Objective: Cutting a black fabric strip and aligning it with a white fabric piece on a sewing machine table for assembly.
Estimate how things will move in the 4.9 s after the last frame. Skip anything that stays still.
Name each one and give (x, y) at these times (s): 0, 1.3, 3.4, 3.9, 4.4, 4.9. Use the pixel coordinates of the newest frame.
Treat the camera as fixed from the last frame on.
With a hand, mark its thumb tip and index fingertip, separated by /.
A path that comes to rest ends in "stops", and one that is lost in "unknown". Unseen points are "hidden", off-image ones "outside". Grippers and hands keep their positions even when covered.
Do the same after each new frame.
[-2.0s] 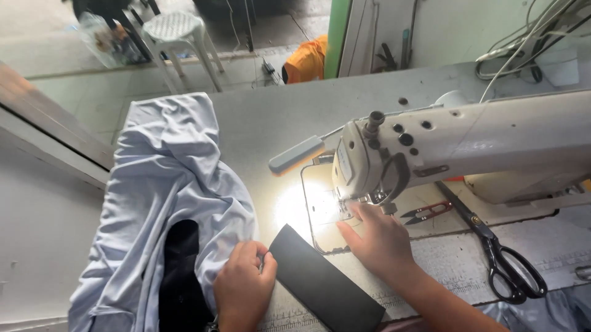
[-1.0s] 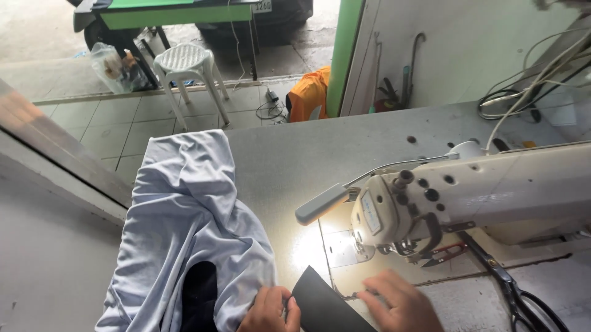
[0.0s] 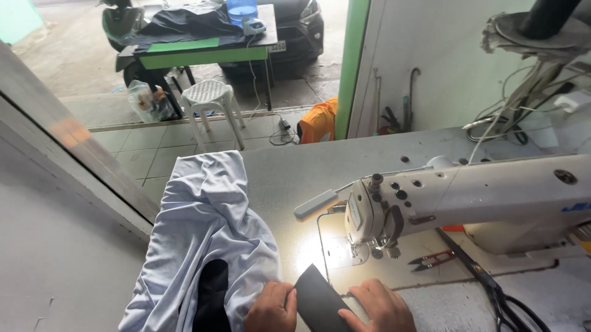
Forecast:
black fabric strip: (325, 308) (343, 315) hidden hidden (410, 265) (410, 265)
left hand: (291, 292)/(293, 292) outside unknown
right hand: (342, 309)/(352, 293) (371, 315)/(364, 313) unknown

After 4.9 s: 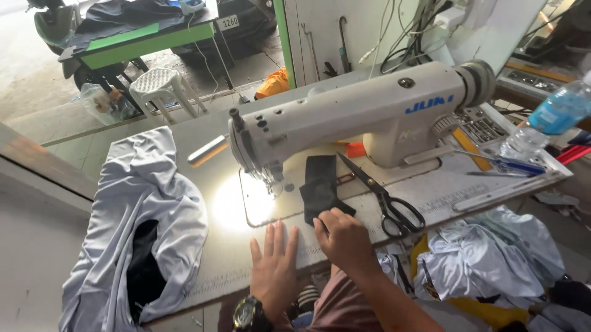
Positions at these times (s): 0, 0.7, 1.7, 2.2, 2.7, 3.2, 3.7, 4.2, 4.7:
white garment with dark neckline: (140, 226) (140, 226) (140, 226) (149, 225) (159, 232) (170, 229) (172, 233) stops
left hand: (313, 272)/(295, 227) (302, 266)/(293, 233) (293, 295)/(282, 260) (193, 276)/(168, 258) (165, 315)/(148, 300) (196, 290)/(192, 263) (209, 308)/(201, 281) (192, 299)/(194, 272) (195, 301)/(197, 274)
right hand: (317, 221)/(323, 228) (317, 223)/(321, 228) (320, 225)/(323, 234) (320, 225)/(321, 230) (322, 227)/(322, 230) (322, 227)/(323, 231) (225, 295)/(221, 288) (219, 276)/(226, 279) (238, 287)/(245, 300)

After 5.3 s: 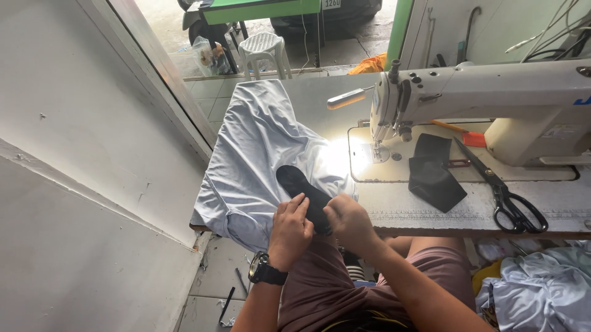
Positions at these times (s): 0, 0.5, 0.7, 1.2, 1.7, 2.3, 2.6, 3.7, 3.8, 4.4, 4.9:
white garment with dark neckline: (270, 169) (270, 167) (268, 167) (238, 177) (230, 178) (230, 179) (233, 173) (253, 128) (259, 124) (274, 120) (275, 114)
left hand: (304, 220)/(307, 200) (318, 230)/(316, 213) (313, 224)/(313, 220) (317, 239)/(308, 214) (300, 231)/(296, 226) (316, 220)/(312, 225) (325, 184)/(327, 187) (331, 160)/(317, 144) (326, 173)/(317, 150) (308, 148)/(318, 144) (326, 150)/(328, 151)
right hand: (326, 206)/(329, 214) (346, 230)/(342, 233) (333, 233)/(334, 218) (327, 222)/(329, 219) (323, 225)/(326, 216) (347, 227)/(341, 209) (348, 199)/(339, 189) (337, 157)/(336, 147) (334, 158)/(334, 148) (337, 150)/(346, 160) (337, 151)/(339, 148)

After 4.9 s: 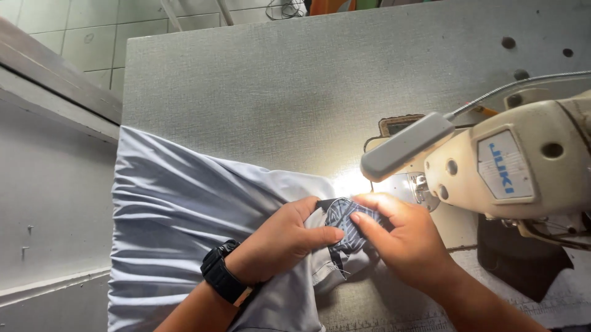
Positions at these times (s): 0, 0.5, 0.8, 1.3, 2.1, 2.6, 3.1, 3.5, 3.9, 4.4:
white garment with dark neckline: (226, 226) (241, 205) (269, 204) (234, 219) (249, 254) (233, 235) (234, 235) (236, 231) stops
red and black thread snips: hidden hidden hidden hidden (477, 282) (395, 245) (402, 254) (391, 239) (395, 247) (393, 245)
left hand: (343, 232)/(342, 224) (347, 230)/(346, 230) (343, 227)/(353, 224) (335, 251)/(345, 256) (375, 239)/(350, 239) (340, 246)/(336, 244) (356, 239)/(356, 242) (348, 248)/(344, 243) (349, 240)/(343, 240) (349, 236)/(339, 240)
right hand: (357, 216)/(356, 201) (375, 220)/(377, 196) (515, 260)/(511, 248) (546, 235)/(548, 200) (468, 301)/(461, 266) (386, 256)/(389, 228) (388, 263)/(386, 229) (389, 246)/(389, 219) (390, 253)/(392, 231) (390, 252)/(391, 228)

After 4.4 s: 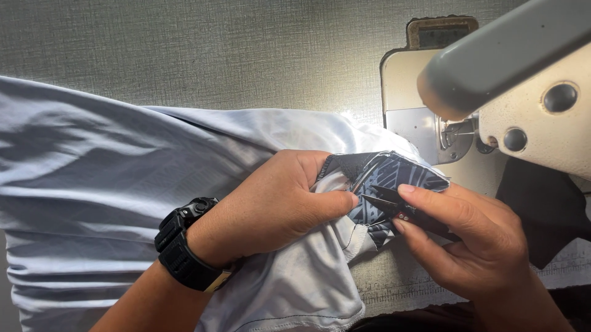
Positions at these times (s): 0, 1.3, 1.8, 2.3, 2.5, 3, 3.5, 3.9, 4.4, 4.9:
white garment with dark neckline: (185, 194) (182, 195) (179, 195) (176, 195) (175, 196) (172, 198) stops
red and black thread snips: (406, 211) (400, 214) (398, 212) (384, 213) (382, 213) (395, 218) stops
left hand: (350, 200)/(335, 207) (346, 212)/(339, 209) (347, 209)/(335, 211) (351, 191)/(321, 208) (351, 191)/(319, 209) (349, 194)/(334, 217) stops
right hand: (399, 218)/(408, 190) (392, 217)/(402, 198) (389, 217)/(402, 197) (386, 216)/(391, 199) (384, 217)/(388, 200) (388, 222)/(392, 201) (391, 221)/(398, 203) stops

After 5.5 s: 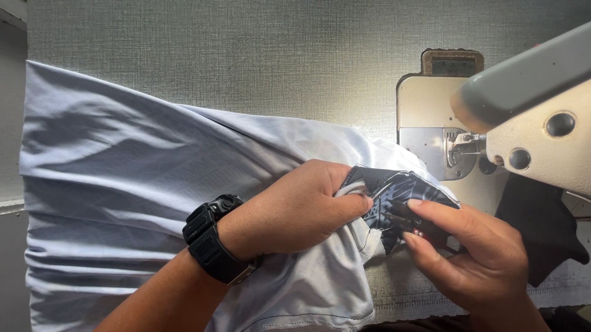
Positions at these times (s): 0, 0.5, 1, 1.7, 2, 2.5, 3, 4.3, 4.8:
left hand: (367, 200)/(348, 217) (368, 200)/(352, 218) (366, 213)/(351, 218) (362, 217)/(351, 219) stops
right hand: (408, 235)/(418, 207) (403, 230)/(415, 208) (401, 228)/(415, 207) (402, 230)/(415, 208) (401, 230)/(415, 209) (402, 232)/(410, 206) (402, 233)/(401, 204) (404, 234)/(415, 210) (404, 234)/(414, 212)

